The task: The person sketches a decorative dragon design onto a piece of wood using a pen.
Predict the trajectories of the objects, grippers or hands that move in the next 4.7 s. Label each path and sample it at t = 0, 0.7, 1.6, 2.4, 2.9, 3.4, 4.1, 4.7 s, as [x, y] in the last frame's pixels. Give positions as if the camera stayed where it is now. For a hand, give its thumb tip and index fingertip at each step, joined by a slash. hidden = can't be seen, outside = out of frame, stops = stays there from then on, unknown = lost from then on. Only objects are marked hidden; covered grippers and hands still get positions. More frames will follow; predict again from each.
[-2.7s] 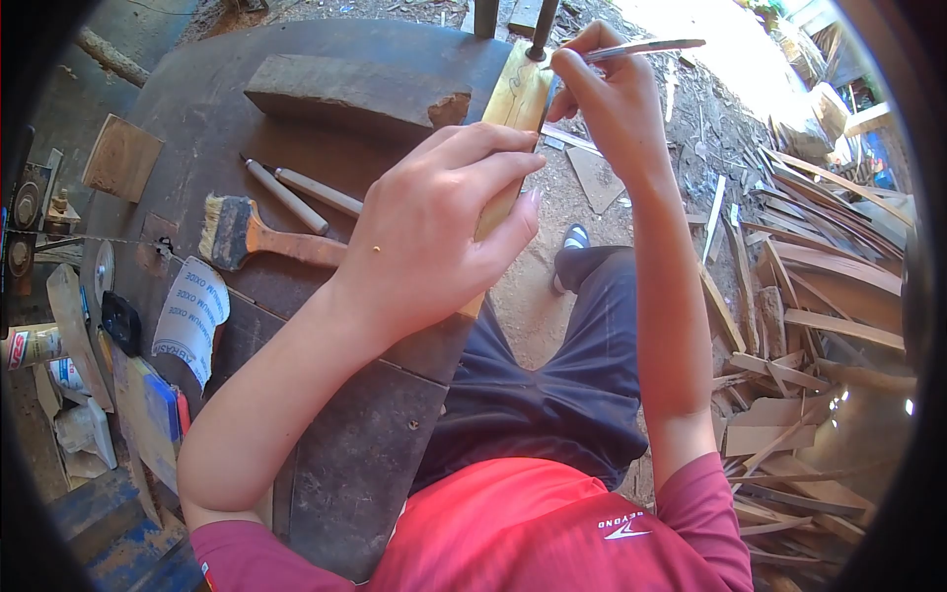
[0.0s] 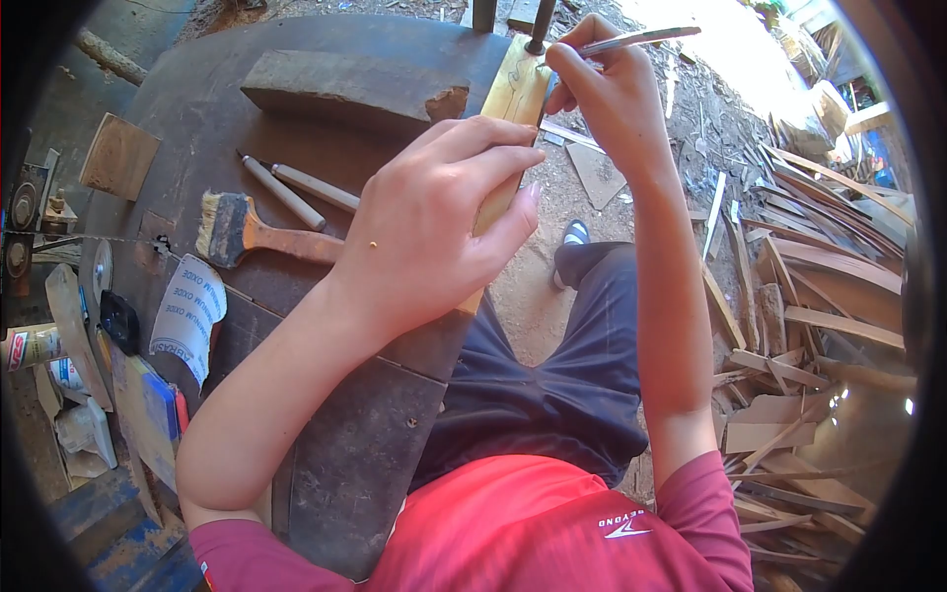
slim silver pen: [618, 41] [615, 41] [630, 70] [618, 66] [621, 60] [625, 58] [625, 57] [618, 53]
right hand: [553, 49]/[555, 60] [548, 50]/[550, 56] [554, 72]/[555, 80] [547, 77]/[550, 80] [554, 68]/[554, 72] [555, 64]/[558, 68] [556, 63]/[559, 66] [549, 63]/[550, 66]

